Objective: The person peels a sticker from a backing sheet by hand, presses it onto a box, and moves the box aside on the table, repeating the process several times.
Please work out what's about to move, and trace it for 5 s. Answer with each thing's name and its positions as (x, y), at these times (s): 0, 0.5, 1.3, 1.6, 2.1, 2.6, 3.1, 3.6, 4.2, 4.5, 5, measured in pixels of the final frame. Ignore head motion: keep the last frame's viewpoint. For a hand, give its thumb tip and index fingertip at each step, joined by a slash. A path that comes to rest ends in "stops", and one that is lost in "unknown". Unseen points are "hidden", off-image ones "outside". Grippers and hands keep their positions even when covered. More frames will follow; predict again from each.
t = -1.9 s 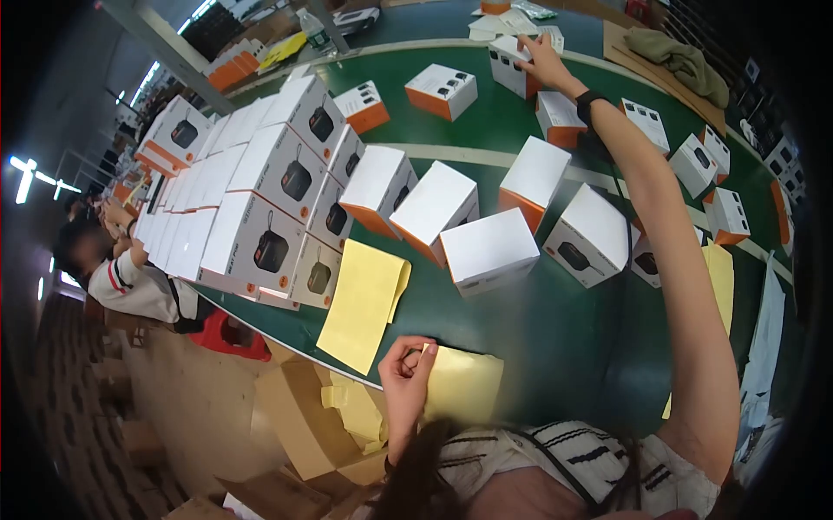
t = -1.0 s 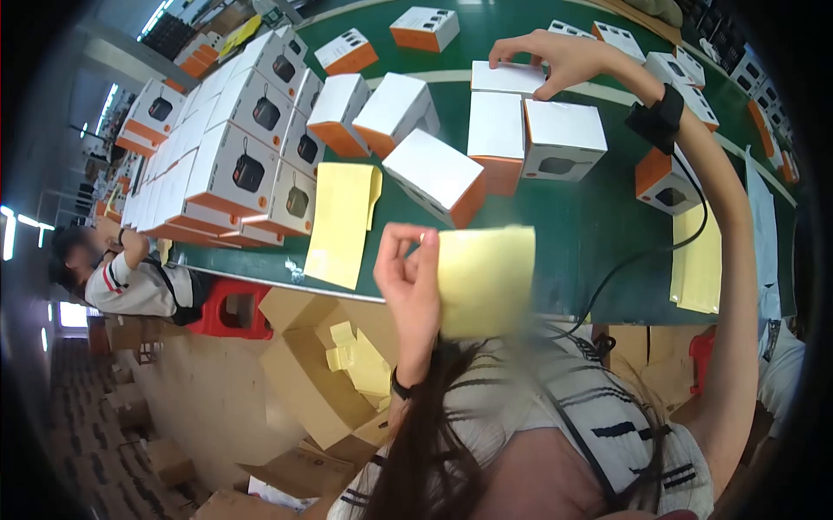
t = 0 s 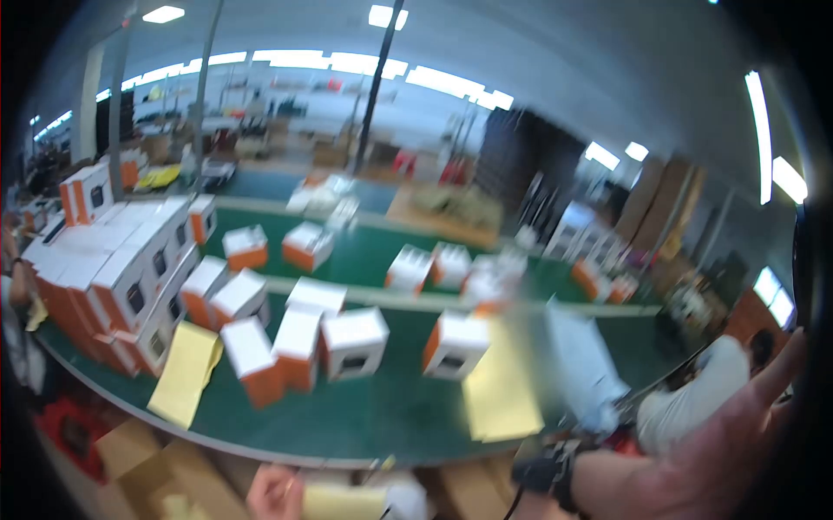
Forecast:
yellow sticker backing sheet: (344, 503) outside (388, 437) (382, 416) (356, 402) (391, 400) (403, 415) (401, 401) (409, 427) (401, 435) (399, 435)
white and orange box: (456, 346) (456, 346) (456, 346) (444, 343) (415, 398) (378, 363) stops
left hand: (294, 482)/(294, 480) (300, 513)/(296, 514) (355, 391)/(346, 397) (352, 377)/(346, 382) (326, 362)/(318, 370) (358, 361)/(349, 375) (396, 396)/(390, 401) (363, 365)/(356, 381) (404, 410)/(405, 382) (397, 423)/(403, 401) (397, 413)/(401, 401)

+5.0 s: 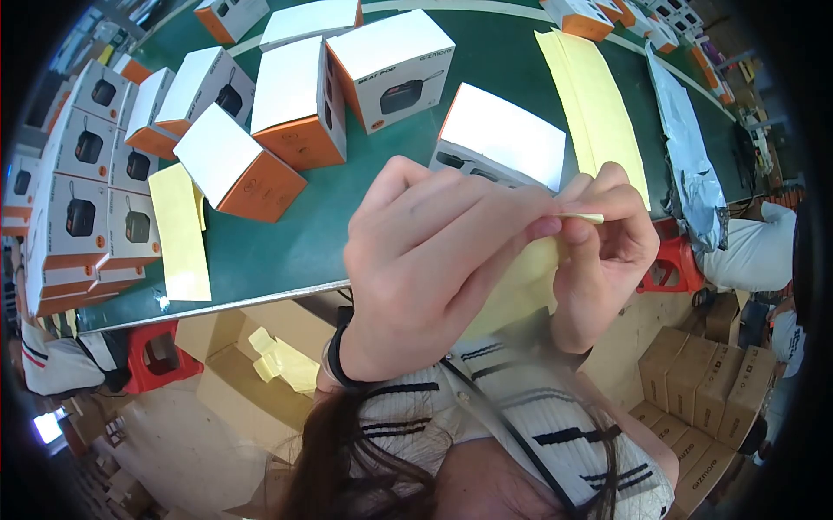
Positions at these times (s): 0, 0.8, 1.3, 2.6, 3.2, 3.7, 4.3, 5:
yellow sticker backing sheet: (523, 279) (530, 274) (579, 222) (521, 194) (490, 168) (494, 186) (487, 200) (494, 213)
left hand: (517, 227)/(530, 205) (500, 228)/(523, 207) (503, 253)/(542, 231) (491, 204)/(511, 163) (518, 224)/(518, 196) (506, 225)/(514, 198) (506, 238)/(521, 211) (523, 234)/(522, 199)
right hand: (549, 225)/(570, 214) (551, 224)/(571, 214) (543, 232)/(587, 214) (543, 199)/(556, 172) (535, 212)/(544, 186) (528, 216)/(540, 204) (533, 227)/(542, 222) (543, 234)/(555, 206)

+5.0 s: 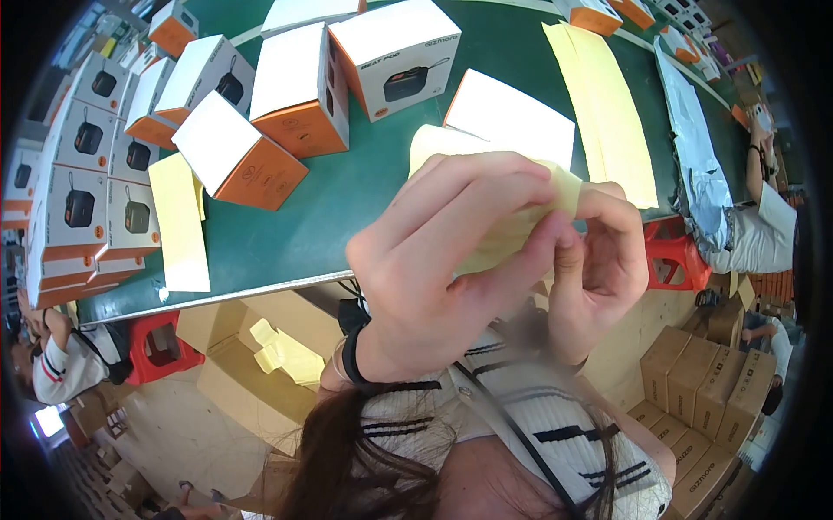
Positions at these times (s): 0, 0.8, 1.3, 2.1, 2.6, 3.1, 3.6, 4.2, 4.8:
yellow sticker backing sheet: (501, 201) (519, 223) (566, 220) (603, 216) (619, 192) (610, 163) outside (564, 30) (671, 47)
white and orange box: (510, 129) (510, 129) (510, 129) (510, 129) (510, 129) (564, 85) outside outside outside
left hand: (531, 225)/(532, 186) (529, 209)/(537, 185) (458, 152)/(465, 141) (495, 196)/(506, 175) (498, 182)/(525, 161) (551, 103)/(543, 30) (356, 181)/(354, 166) (343, 184)/(348, 181) (344, 192)/(344, 189)
right hand: (552, 225)/(565, 196) (556, 220)/(566, 191) (622, 222)/(635, 202) (653, 224)/(663, 206) (676, 203)/(690, 184) (550, 92)/(547, 75) outside (493, 11)/outside outside

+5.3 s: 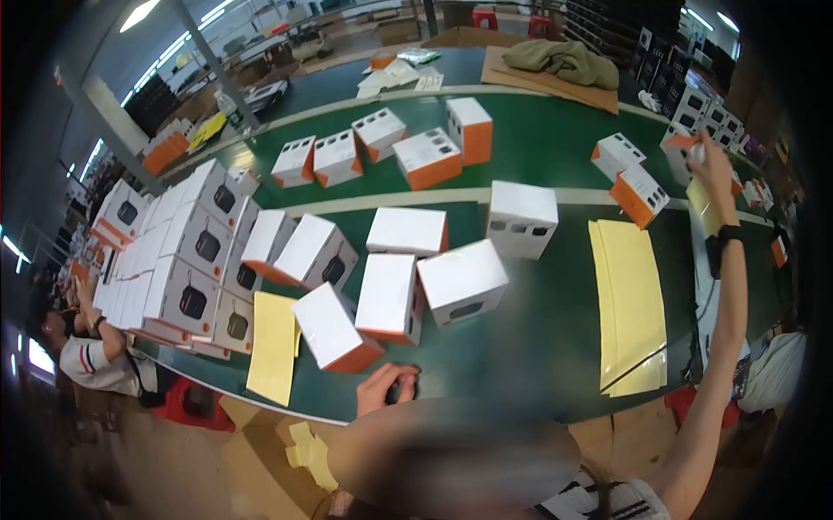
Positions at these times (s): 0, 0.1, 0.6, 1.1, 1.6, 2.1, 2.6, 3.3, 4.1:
yellow sticker backing sheet: (704, 201) (707, 207) (596, 287) (542, 154) (646, 190) (549, 427) (555, 403) (489, 445) (487, 445)
white and orange box: (679, 153) (681, 148) (541, 297) stops
white and orange box: (469, 129) (469, 129) (469, 129) (503, 123) (595, 121) (494, 384) (480, 367) (466, 405) (466, 405)
left hand: (410, 377)/(413, 372) (411, 376)/(414, 371) (427, 375)/(431, 364) (437, 372)/(441, 361) (447, 405)/(452, 392) (465, 405)/(477, 403) (455, 388)/(461, 389) (478, 446)/(461, 401) (484, 439)/(485, 426)
right hand: (685, 159)/(694, 130) (694, 150)/(698, 119) (545, 275)/(551, 227) (504, 126)/(529, 110) (623, 131)/(631, 101) (532, 415)/(536, 361) (550, 386)/(563, 339) (530, 455)/(566, 411) (518, 430)/(535, 411)

